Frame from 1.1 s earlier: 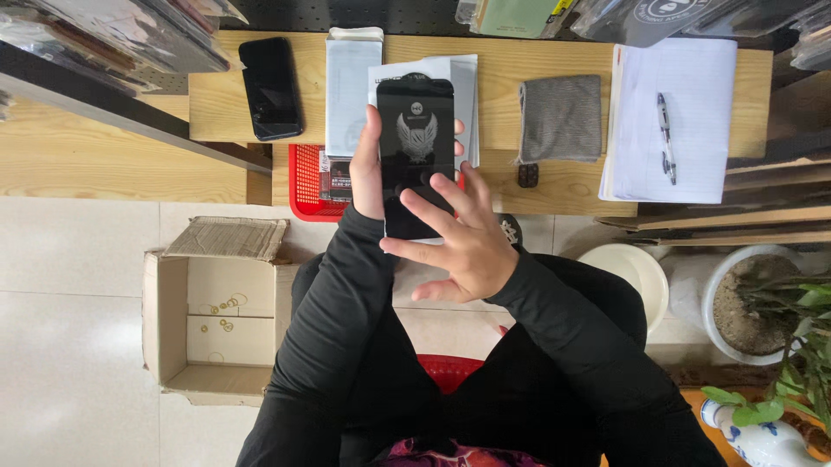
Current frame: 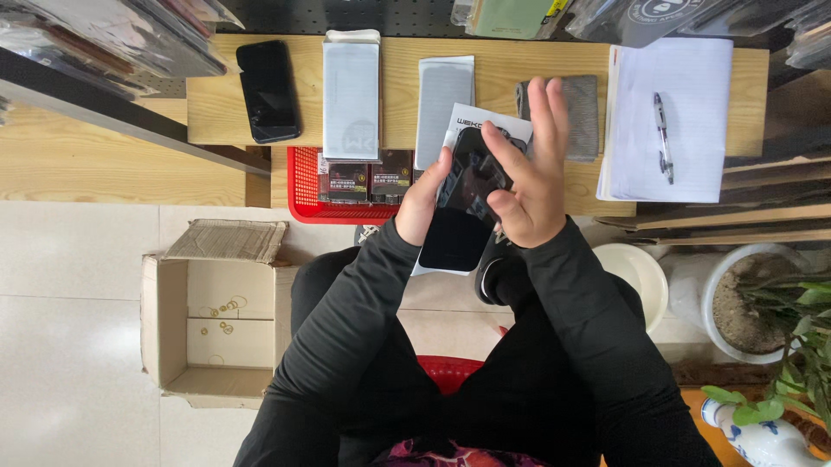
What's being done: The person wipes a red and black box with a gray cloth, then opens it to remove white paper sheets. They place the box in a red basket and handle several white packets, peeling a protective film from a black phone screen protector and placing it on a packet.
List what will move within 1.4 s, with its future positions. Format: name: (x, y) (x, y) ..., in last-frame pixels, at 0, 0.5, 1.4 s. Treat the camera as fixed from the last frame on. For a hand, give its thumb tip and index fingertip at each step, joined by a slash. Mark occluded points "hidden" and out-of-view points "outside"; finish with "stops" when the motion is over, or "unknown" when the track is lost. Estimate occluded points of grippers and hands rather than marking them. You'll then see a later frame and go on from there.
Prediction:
black screen protector with white packet: (466, 195) (418, 160) (467, 195)
left hand: (448, 149)/(480, 137) (368, 105)/(461, 117) (455, 151)/(486, 133)
right hand: (500, 198)/(485, 127) (412, 285)/(381, 233) (485, 205)/(478, 131)

